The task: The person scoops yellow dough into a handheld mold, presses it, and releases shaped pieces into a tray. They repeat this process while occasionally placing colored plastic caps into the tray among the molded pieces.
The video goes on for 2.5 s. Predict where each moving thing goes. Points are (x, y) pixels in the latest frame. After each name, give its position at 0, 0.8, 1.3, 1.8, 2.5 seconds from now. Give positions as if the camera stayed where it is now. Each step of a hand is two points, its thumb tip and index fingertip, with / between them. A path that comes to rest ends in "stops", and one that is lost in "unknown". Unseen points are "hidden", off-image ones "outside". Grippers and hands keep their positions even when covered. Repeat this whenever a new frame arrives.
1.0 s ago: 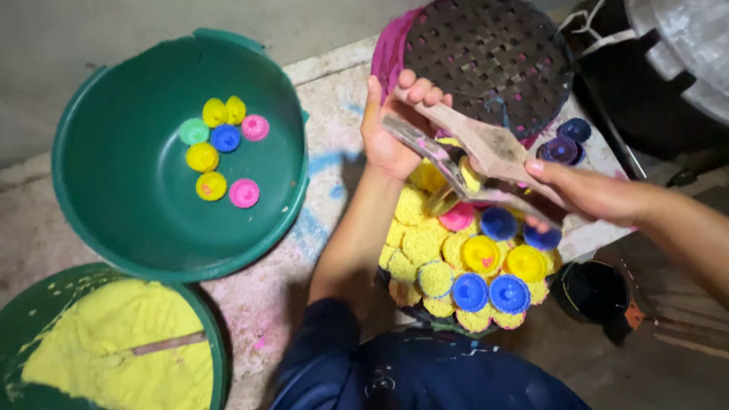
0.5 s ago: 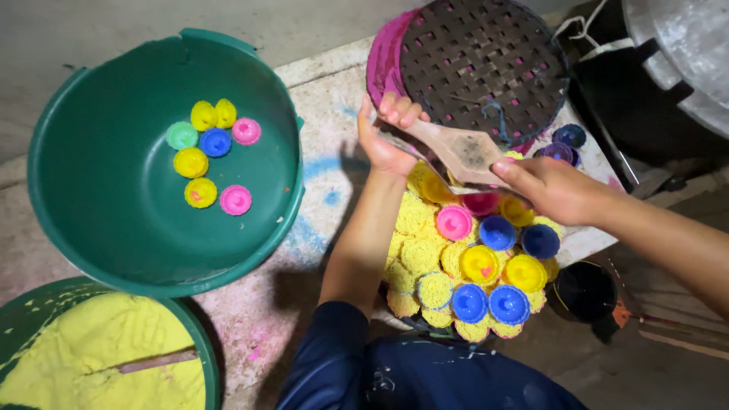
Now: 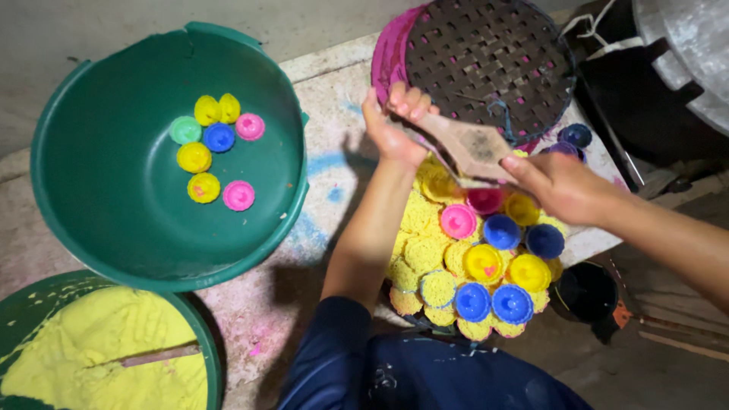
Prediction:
wooden dough press with brass cylinder: (472, 148) (468, 141) (481, 133) (552, 171) (664, 269)
left hand: (371, 84)/(392, 104) (366, 75)/(385, 95) (428, 158)/(422, 134) (402, 193)/(421, 165) (415, 178)/(414, 174)
right hand: (510, 161)/(522, 192) (500, 156)/(508, 171) (520, 156)/(525, 181) (583, 218)/(537, 221) (678, 322)/(614, 295)

